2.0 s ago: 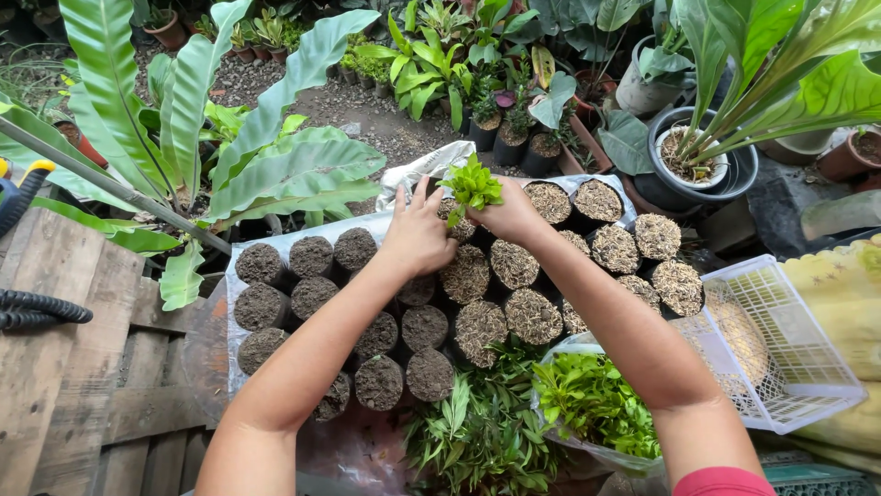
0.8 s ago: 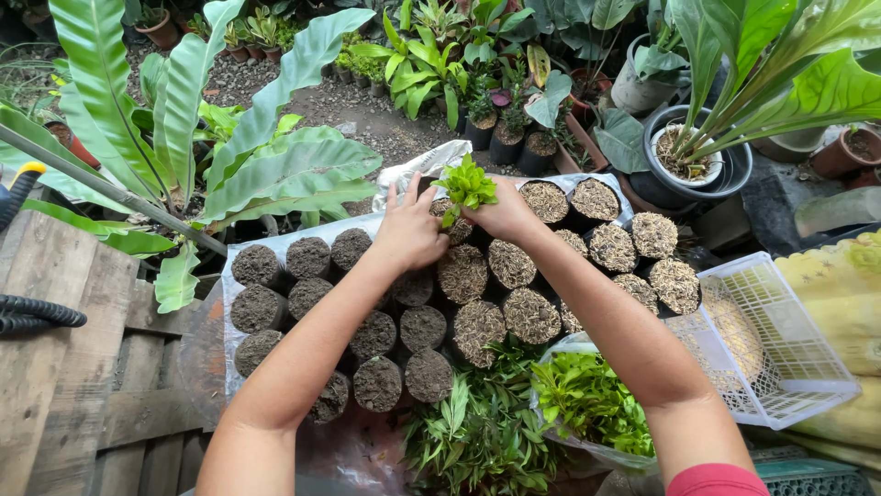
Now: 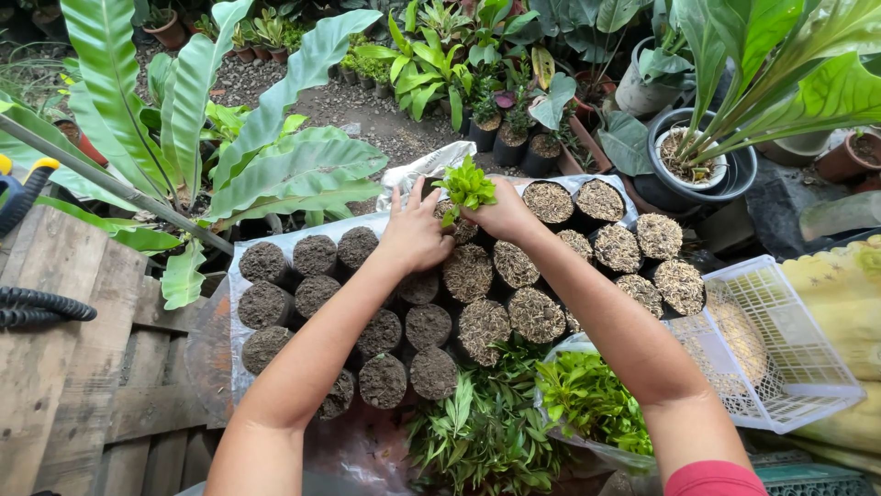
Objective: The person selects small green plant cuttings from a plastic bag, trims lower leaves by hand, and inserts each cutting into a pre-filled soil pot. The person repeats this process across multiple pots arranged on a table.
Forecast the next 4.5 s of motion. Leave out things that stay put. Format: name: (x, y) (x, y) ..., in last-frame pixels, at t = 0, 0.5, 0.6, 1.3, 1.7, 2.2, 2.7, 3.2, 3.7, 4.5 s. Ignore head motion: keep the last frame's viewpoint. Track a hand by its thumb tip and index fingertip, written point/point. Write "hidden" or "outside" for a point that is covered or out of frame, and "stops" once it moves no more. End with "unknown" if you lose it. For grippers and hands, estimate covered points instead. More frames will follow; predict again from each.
bunch of lime-green cuttings: (465, 186) (464, 186) (464, 189) (453, 198) (452, 206) (450, 207) (449, 206) (448, 209) stops
left hand: (451, 242)/(435, 233) (451, 238)/(429, 229) (450, 238)/(428, 228) (431, 228)/(430, 199) (444, 227)/(436, 204) (431, 220)/(438, 211) (433, 224)/(434, 209) (438, 233)/(432, 208) (429, 230)/(429, 213) (427, 220)/(432, 217)
right hand: (460, 206)/(461, 204) (456, 208)/(457, 202) (456, 210)/(455, 200) (446, 220)/(453, 200) (454, 222)/(456, 206) (454, 223)/(455, 204) (459, 223)/(460, 201) (466, 223)/(458, 200) (464, 234)/(460, 202) (461, 227)/(459, 215)

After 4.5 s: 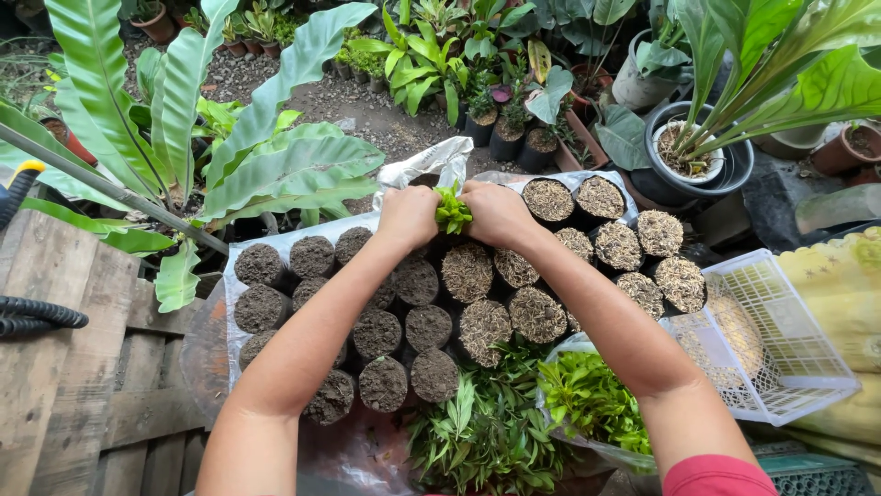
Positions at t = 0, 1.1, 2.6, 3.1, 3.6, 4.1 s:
left hand: (428, 218)/(432, 215) (420, 213)/(428, 199) (420, 234)/(420, 222) (430, 240)/(425, 237) (423, 235)/(424, 230) (425, 229)/(425, 214)
right hand: (462, 224)/(460, 212) (479, 225)/(469, 197) (467, 233)/(467, 216) (469, 232)/(467, 215) (460, 236)/(462, 208) (463, 236)/(468, 216)

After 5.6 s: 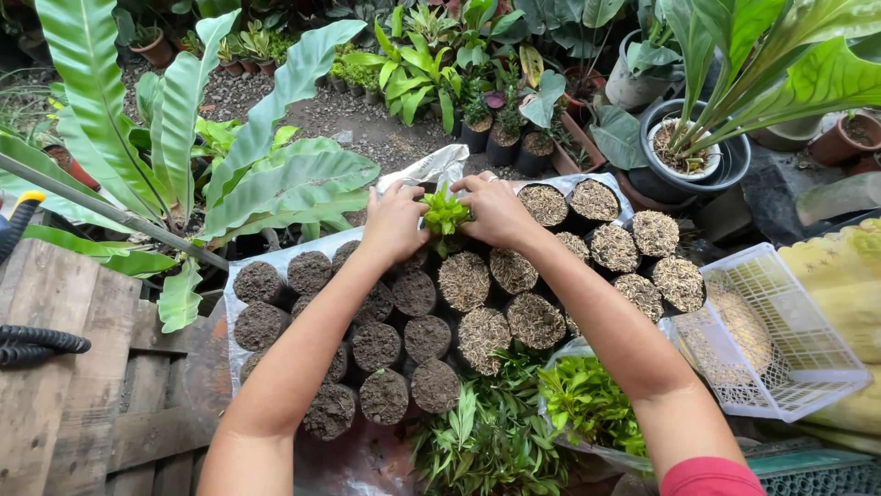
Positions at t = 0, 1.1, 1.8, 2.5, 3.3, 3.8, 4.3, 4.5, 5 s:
bunch of lime-green cuttings: (445, 212) (447, 219) (448, 218) (447, 222) (448, 220) (448, 224) stops
left hand: (426, 237)/(428, 213) (424, 237)/(423, 214) (422, 232)/(427, 213) (429, 241)/(427, 215) (424, 234)/(432, 220) (406, 216)/(414, 211) (412, 228)/(415, 227) (419, 226)/(417, 225) (423, 220)/(419, 220)
right hand: (460, 230)/(457, 215) (469, 240)/(463, 211) (474, 229)/(459, 212) (465, 241)/(462, 209) (463, 227)/(455, 212) (451, 259)/(457, 201) (443, 264)/(452, 211) (442, 266)/(449, 218) (442, 256)/(449, 215)

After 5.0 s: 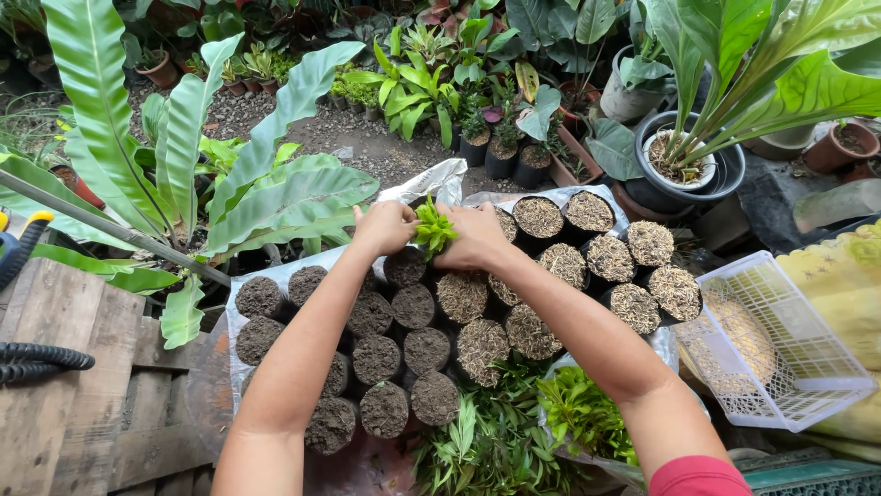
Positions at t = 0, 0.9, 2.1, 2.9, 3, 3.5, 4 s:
left hand: (418, 226)/(414, 226) (397, 232)/(405, 229) (428, 261)/(432, 244) (424, 250)/(420, 238) (423, 250)/(420, 240) (452, 242)/(429, 247) (578, 367)/(558, 365)
right hand: (436, 260)/(443, 220) (477, 240)/(471, 206) (458, 259)/(460, 248) (464, 254)/(469, 239) (465, 252)/(472, 241) (483, 233)/(487, 223) (641, 351)/(639, 332)

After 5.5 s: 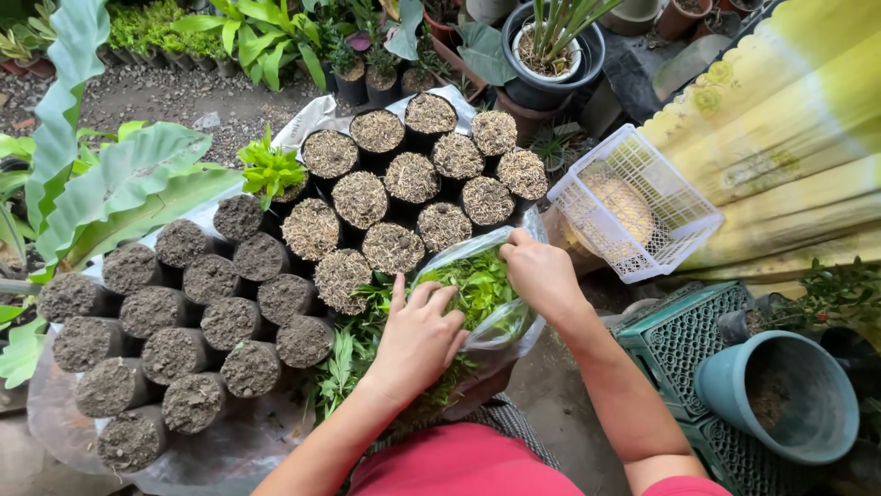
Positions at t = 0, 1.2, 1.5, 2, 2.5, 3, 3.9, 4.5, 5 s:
bunch of broad-leaved green cuttings: hidden (482, 244) (478, 246) (486, 227) (459, 231) (493, 215) (470, 215) (453, 232) (442, 240)
left hand: (463, 337)/(451, 326) (489, 297)/(481, 278) (478, 290)/(476, 279) (466, 289)/(468, 275) (452, 277)/(457, 264) (429, 299)/(431, 294) (445, 276)/(450, 259) (453, 284)/(455, 269) (446, 286)/(447, 272)
right hand: (511, 263)/(510, 263) (502, 258)/(502, 254) (520, 261)/(519, 260) (493, 265)/(487, 257) (471, 272)/(466, 256) (498, 260)/(495, 248) (479, 262)/(470, 244) (479, 264)/(479, 253) (460, 260)/(456, 245)

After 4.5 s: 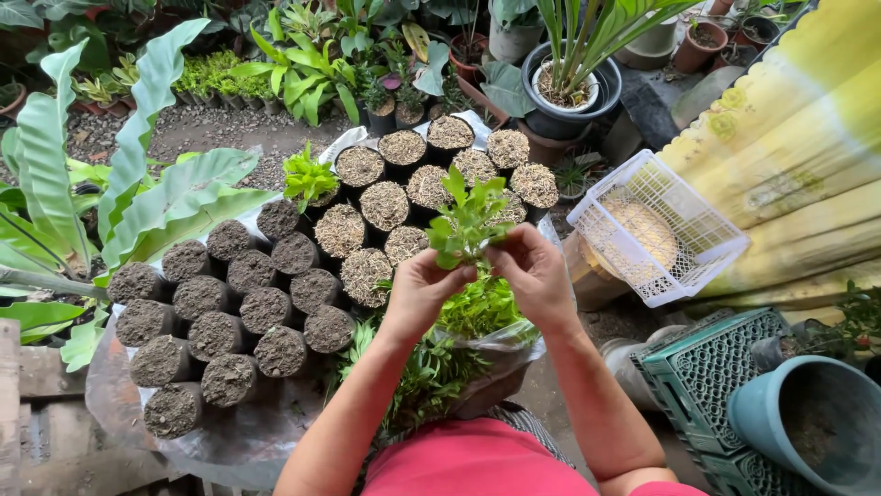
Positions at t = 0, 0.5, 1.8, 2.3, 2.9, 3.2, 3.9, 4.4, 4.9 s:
bunch of broad-leaved green cuttings: (469, 223) (459, 228) (459, 214) (461, 225) (449, 218) (449, 215) (444, 219) (444, 224) (447, 227)
left hand: (468, 272)/(471, 259) (462, 274)/(464, 262) (453, 270)/(456, 258) (450, 268)/(456, 253) (451, 267)/(458, 255) (449, 266)/(463, 260) (449, 266)/(465, 258) (452, 272)/(453, 262) (456, 272)/(457, 263)
right hand: (493, 251)/(493, 242) (474, 241)/(471, 227) (513, 236)/(519, 226) (465, 257)/(464, 239) (526, 250)/(522, 240) (545, 272)/(537, 268) (544, 284)/(537, 276) (548, 273)/(537, 259) (539, 268)/(534, 262)

